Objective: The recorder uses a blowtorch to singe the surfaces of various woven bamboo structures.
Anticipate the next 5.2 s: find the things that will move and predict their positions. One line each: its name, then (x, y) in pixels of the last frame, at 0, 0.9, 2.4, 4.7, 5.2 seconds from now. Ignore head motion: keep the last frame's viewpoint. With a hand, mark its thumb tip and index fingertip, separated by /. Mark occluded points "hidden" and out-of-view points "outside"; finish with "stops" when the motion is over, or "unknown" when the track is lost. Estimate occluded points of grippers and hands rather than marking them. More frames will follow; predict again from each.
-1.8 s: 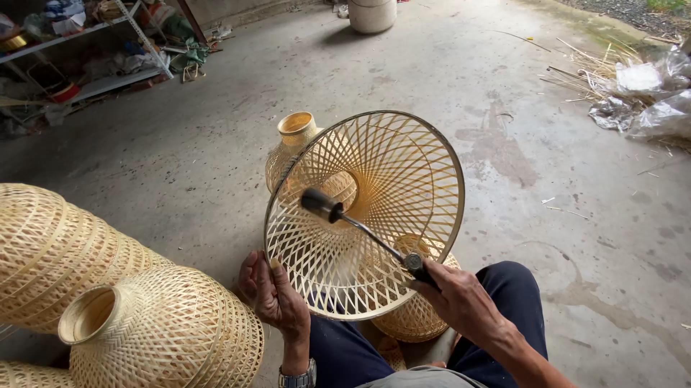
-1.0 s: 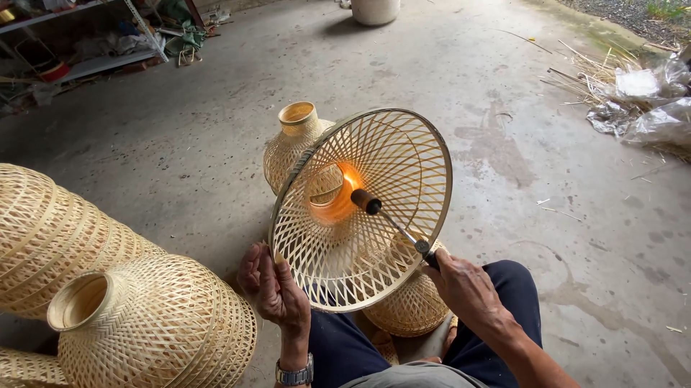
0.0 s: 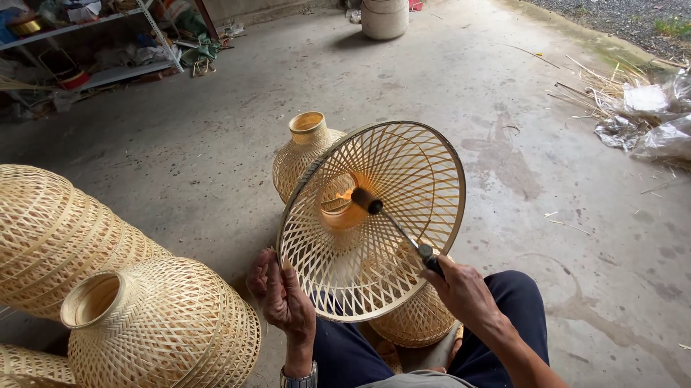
gas blowtorch: (399, 231) (371, 228) (403, 266) hidden hidden
single woven bamboo lampshade: (367, 221) (370, 225) (357, 227) (107, 306) (113, 330)
left hand: (287, 269)/(277, 253) (281, 269)/(272, 254) (271, 265)/(264, 250) (84, 269)/(85, 284) (98, 300)/(92, 306)
right hand: (424, 272)/(436, 273) (409, 272)/(418, 262) (437, 303)/(448, 302) unknown

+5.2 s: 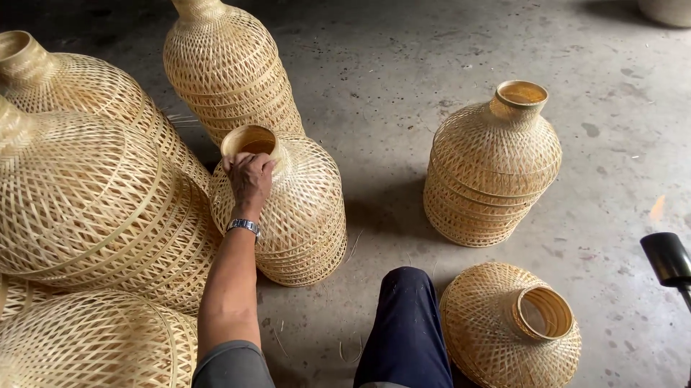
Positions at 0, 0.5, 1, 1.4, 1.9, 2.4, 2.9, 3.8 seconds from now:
gas blowtorch: hidden hidden (618, 361) (583, 356) (578, 370) (604, 370) (608, 356) (581, 357)
single woven bamboo lampshade: (275, 192) (267, 201) (310, 205) stops
left hand: (274, 161)/(268, 162) (310, 185)/(294, 161) (470, 359)/(470, 343) (454, 352)/(449, 338) (456, 349)/(453, 334) (462, 345)/(457, 331) stops

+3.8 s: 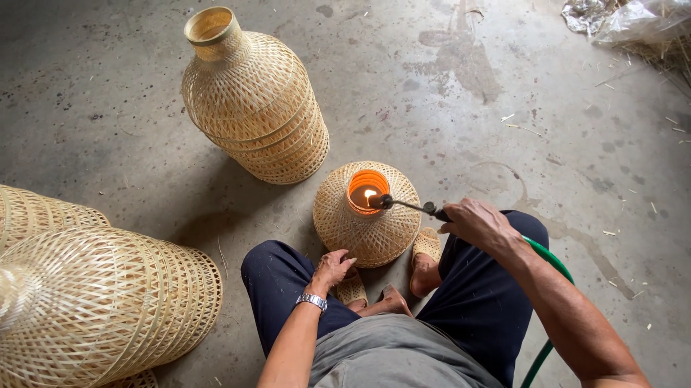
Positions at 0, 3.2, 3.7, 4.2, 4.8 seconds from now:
gas blowtorch: (410, 206) (452, 153) (449, 156) (447, 151) (507, 98)
nested stack of woven bamboo lampshades: (367, 214) hidden hidden hidden (331, 157)
right hand: (441, 232)/(452, 224) (458, 188)/(471, 187) (455, 190)/(468, 186) (453, 183)/(463, 179) (494, 143)/(484, 145)

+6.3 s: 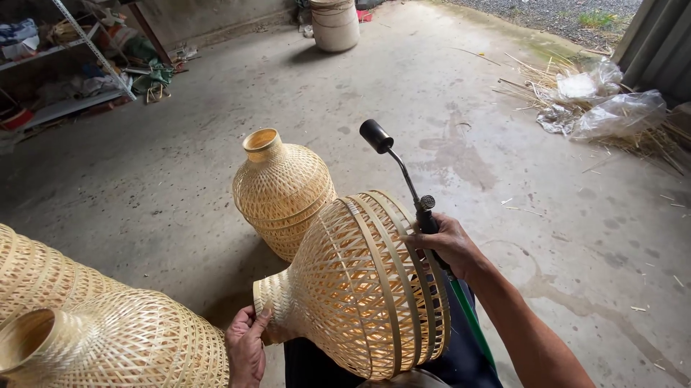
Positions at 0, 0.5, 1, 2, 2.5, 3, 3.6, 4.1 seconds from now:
gas blowtorch: (410, 185) (404, 189) (408, 194) (410, 201) (434, 187) (478, 158) (430, 168) (419, 187)
nested stack of woven bamboo lampshades: (362, 287) (359, 287) (360, 288) (365, 297) (377, 281) (353, 246) (370, 272) (384, 281)
left hand: (265, 310)/(266, 305) (264, 298)/(266, 294) (259, 302)/(261, 298) (264, 324)/(272, 313) (281, 333)/(285, 319) (283, 311)/(283, 295) (306, 336)/(297, 318) (311, 312)/(319, 311)
right hand: (406, 237)/(411, 233) (407, 240)/(408, 236) (411, 242)/(412, 244) (427, 263)/(425, 257) (446, 247)/(447, 245) (477, 211)/(481, 207) (429, 195)/(431, 206) (420, 223)/(431, 232)

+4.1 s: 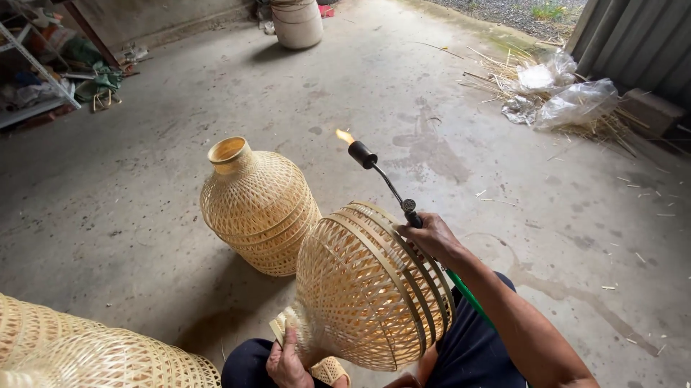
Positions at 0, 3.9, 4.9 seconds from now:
gas blowtorch: (393, 191) (421, 239) (400, 200)
right hand: (396, 227)/(407, 235) (429, 276)/(435, 280) (406, 248)/(415, 252)

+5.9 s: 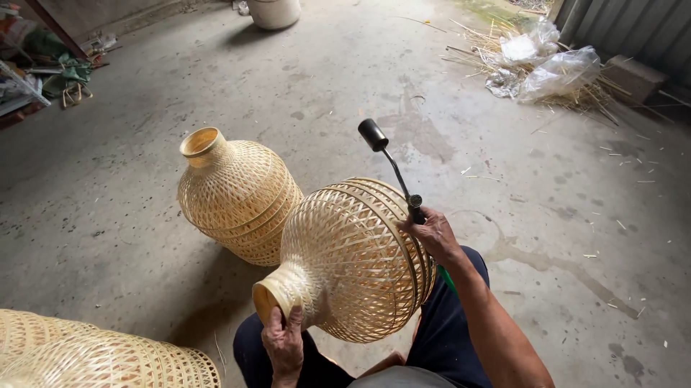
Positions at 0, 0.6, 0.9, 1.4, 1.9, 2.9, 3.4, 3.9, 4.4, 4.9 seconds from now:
gas blowtorch: (401, 181) (373, 187) (372, 189) (372, 201) (374, 201) (363, 191) (364, 198) (361, 200) (422, 147) (431, 160)
nested stack of woven bamboo lampshades: (350, 262) (340, 282) (340, 283) (338, 284) (335, 283) (333, 281) (334, 283) (331, 282) (315, 257) hidden
left hand: (292, 306)/(295, 304) (276, 332)/(278, 329) (273, 333)/(276, 330) (260, 331)/(263, 325) (256, 337)/(261, 331) (248, 345)/(248, 343) (252, 336)/(239, 337) (252, 335)/(247, 327) (223, 318)/(221, 304) unknown
right hand: (398, 222)/(407, 226) (376, 230)/(386, 230) (375, 233)/(386, 233) (377, 248)/(388, 244) (383, 250)/(396, 247) (365, 250)/(386, 239) (368, 259)/(385, 246) (366, 265)/(388, 249) (418, 198)/(422, 201) (431, 200)/(427, 200)

